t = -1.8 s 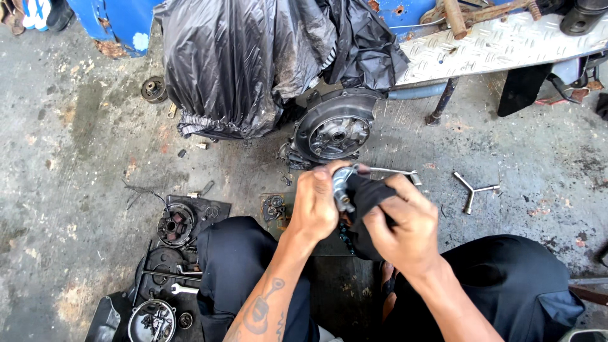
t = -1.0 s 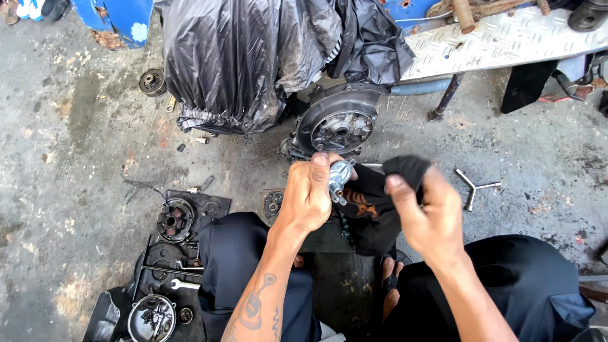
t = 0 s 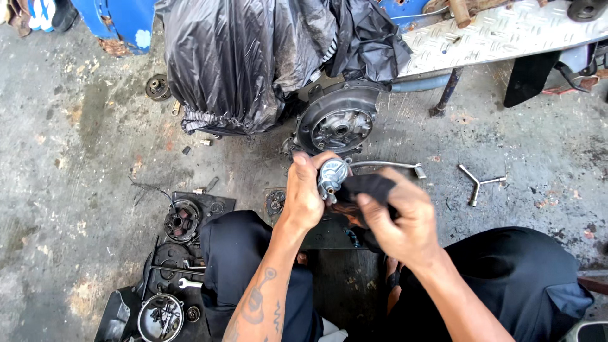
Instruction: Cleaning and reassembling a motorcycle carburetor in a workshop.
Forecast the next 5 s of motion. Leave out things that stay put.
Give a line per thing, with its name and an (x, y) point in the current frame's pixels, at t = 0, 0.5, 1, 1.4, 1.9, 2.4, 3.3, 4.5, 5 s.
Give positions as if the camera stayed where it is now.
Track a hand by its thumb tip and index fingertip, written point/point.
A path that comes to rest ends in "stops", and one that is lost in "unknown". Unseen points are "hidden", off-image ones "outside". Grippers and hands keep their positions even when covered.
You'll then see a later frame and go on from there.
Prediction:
silver metal carburetor float bowl: (332, 177) (305, 173) (327, 176) (321, 173) (333, 173) (324, 165) (345, 162) (343, 160) (372, 176)
black rag with orange print: (366, 198) (347, 204) (354, 199) (363, 204) (371, 197) (362, 203) (361, 190) (390, 178) (384, 188)
left hand: (298, 153)/(348, 181) (261, 170)/(322, 166) (303, 180)/(340, 165) (280, 169)/(337, 163) (290, 162)/(355, 163) (283, 151)/(346, 157) (329, 146)/(353, 146) (365, 176)/(349, 143) (382, 183)/(379, 148)
right hand: (360, 193)/(355, 206) (356, 204)/(348, 205) (346, 204)/(359, 222) (365, 196)/(358, 194) (379, 178)/(366, 169) (365, 201)/(357, 206) (367, 172)/(357, 160) (420, 149)/(410, 152) (400, 157)/(386, 181)

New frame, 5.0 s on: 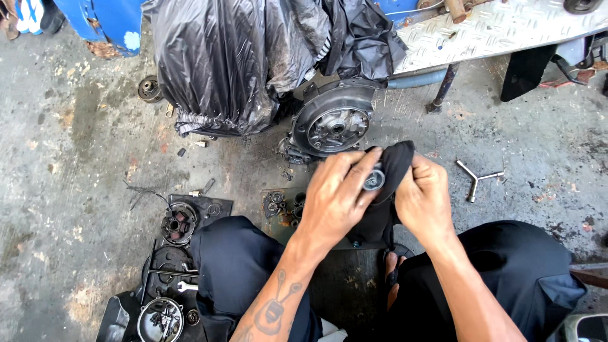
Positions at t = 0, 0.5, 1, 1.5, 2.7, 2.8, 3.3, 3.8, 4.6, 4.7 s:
silver metal carburetor float bowl: (372, 179) (374, 180) (371, 179) (354, 166) (355, 176) (355, 179) (356, 175) (358, 171) (350, 169) (358, 174)
black rag with orange print: (384, 190) (388, 190) (387, 187) (381, 192) (373, 194) (372, 196) (376, 199) (377, 200) (384, 191) (382, 193)
left hand: (382, 185)/(379, 150) (389, 190)/(379, 153) (384, 185)/(378, 152) (371, 178)/(354, 140) (367, 190)/(359, 161) (362, 190)/(359, 166) (366, 193)/(363, 154) (366, 190)/(385, 160) (352, 188)/(342, 128) (359, 186)/(352, 129)
right hand: (400, 158)/(387, 183) (403, 154)/(395, 179) (386, 163)/(379, 171) (381, 172)/(372, 174) (375, 171)/(365, 174) (375, 174)/(366, 182) (387, 169)/(372, 179) (390, 170)/(379, 172) (399, 164)/(385, 157) (390, 170)/(377, 169)

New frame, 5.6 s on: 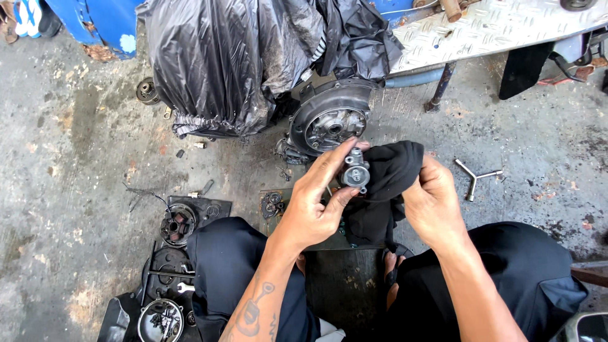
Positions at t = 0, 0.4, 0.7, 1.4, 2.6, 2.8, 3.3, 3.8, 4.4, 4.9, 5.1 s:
silver metal carburetor float bowl: (354, 174) (361, 176) (356, 179) (357, 184) (367, 187) (370, 194) (369, 192) (343, 171) (337, 170) (353, 173) (350, 173)
black rag with orange print: (385, 186) (375, 194) (380, 193) (376, 198) (386, 191) (385, 196) (384, 194) (421, 164) (373, 185) (383, 183) (388, 179)
left hand: (359, 187)/(354, 138) (364, 190)/(365, 148) (361, 190)/(360, 144) (364, 199)/(367, 150) (379, 205)/(371, 149) (377, 210)/(377, 156) (379, 203)/(378, 149) (350, 188)/(352, 142) (340, 175)/(350, 138) (374, 188)/(362, 138) (371, 192)/(365, 136)
right hand: (401, 161)/(385, 163) (379, 165)/(371, 167) (385, 167)/(376, 170) (368, 176)/(368, 172) (393, 163)/(380, 179) (380, 169)/(380, 182) (377, 170)/(375, 180) (463, 150)/(471, 169) (369, 182)/(362, 179) (390, 167)/(374, 175) (380, 161)/(372, 169)

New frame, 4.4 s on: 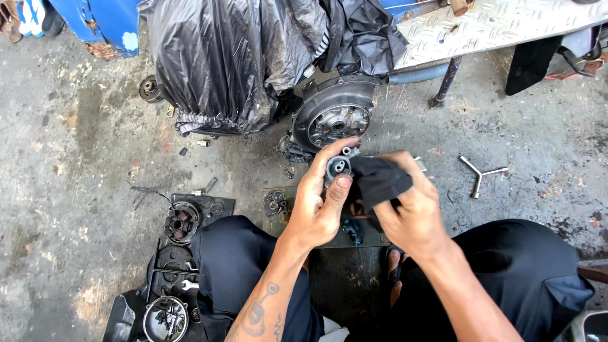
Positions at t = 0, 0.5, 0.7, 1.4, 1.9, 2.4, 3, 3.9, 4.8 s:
silver metal carburetor float bowl: (339, 167) (356, 170) (352, 170) (336, 159) (344, 172) (349, 188) (350, 186) (301, 151) (300, 176)
black rag with orange print: (376, 182) (386, 180) (391, 176) (383, 181) (365, 181) (370, 189) (367, 189) (475, 162) (374, 225)
left hand: (343, 173)/(352, 135) (377, 186)/(364, 135) (374, 189)/(367, 133) (327, 170)/(341, 128) (318, 162)/(343, 138) (325, 165)/(349, 132) (331, 173)/(344, 147) (301, 149)/(300, 122) (293, 175)/(291, 162)
right hand: (372, 179)/(365, 176) (393, 164)/(376, 172) (383, 158)/(375, 166) (391, 169)/(381, 164) (352, 175)/(349, 168) (359, 179)/(350, 173) (364, 168)/(350, 165) (536, 175)/(531, 179) (317, 195)/(311, 167)

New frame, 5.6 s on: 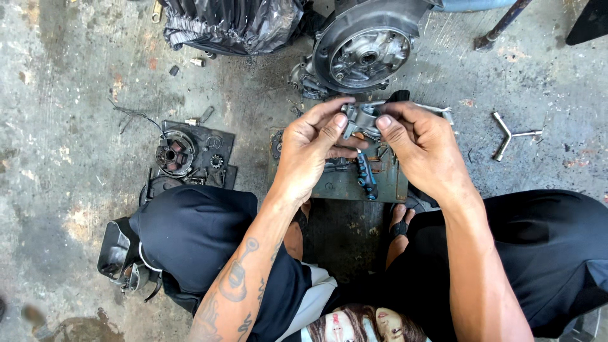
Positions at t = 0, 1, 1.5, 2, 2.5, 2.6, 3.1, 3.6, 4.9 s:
silver metal carburetor float bowl: (360, 120) (364, 143) (305, 117) (320, 135) hidden hidden hidden hidden hidden
black rag with orange print: (399, 98) (399, 98) (399, 98) (399, 98) (399, 98) (399, 98) (399, 98) (399, 98) (419, 153)
orange plastic carburetor float: (361, 139) (361, 139) (361, 139) (362, 138) (385, 113) (387, 113) (382, 144) (386, 148) (441, 122)
screwdriver with blue and black handle: (362, 166) (362, 166) (362, 166) (362, 166) (362, 166) (362, 166) (367, 162) (378, 161) (378, 161)
left hand: (344, 118)/(352, 100) (359, 124)/(372, 120) (297, 104)/(314, 90) (335, 137)/(329, 114) (346, 208)/(363, 183) (344, 206)/(362, 183) (351, 191)/(353, 187) (350, 195)/(353, 191) (438, 124)/(436, 110)
right hand: (385, 116)/(375, 113) (373, 131)/(360, 112) (368, 148)/(364, 127) (364, 146)/(364, 130) (375, 114)/(384, 112) (386, 112)/(394, 110) (388, 131)/(372, 142) (393, 135)/(376, 147) (443, 150)/(451, 159)

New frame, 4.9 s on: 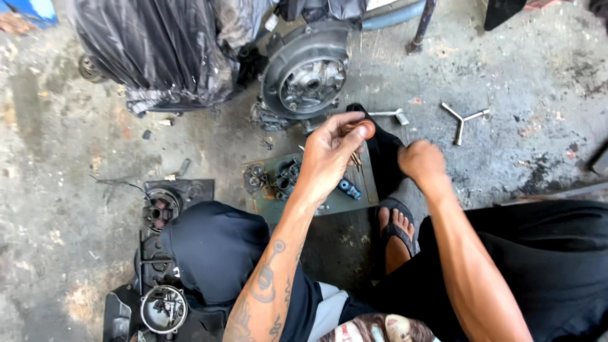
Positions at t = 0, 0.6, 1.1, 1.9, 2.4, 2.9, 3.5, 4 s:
black rag with orange print: (384, 157) (441, 121) (460, 135) (380, 122) (384, 114) (439, 118) (415, 127) (422, 132)
orange plastic carburetor float: (364, 129) (385, 144) (402, 151) (385, 133) (401, 131) (400, 131) (403, 130) (405, 129)
left hand: (365, 131)/(364, 119) (384, 150)/(389, 136) (407, 158)/(411, 144) (388, 130)/(389, 120) (402, 130)/(408, 115) (405, 142)/(408, 115) (395, 138)/(404, 115) (402, 137)/(407, 114)
right hand: (402, 149)/(412, 155) (473, 97)/(482, 66) (505, 107)/(500, 83) (386, 143)/(388, 134) (392, 138)/(381, 140) (410, 131)/(401, 122) (413, 121)/(401, 135) (412, 119)/(397, 134)

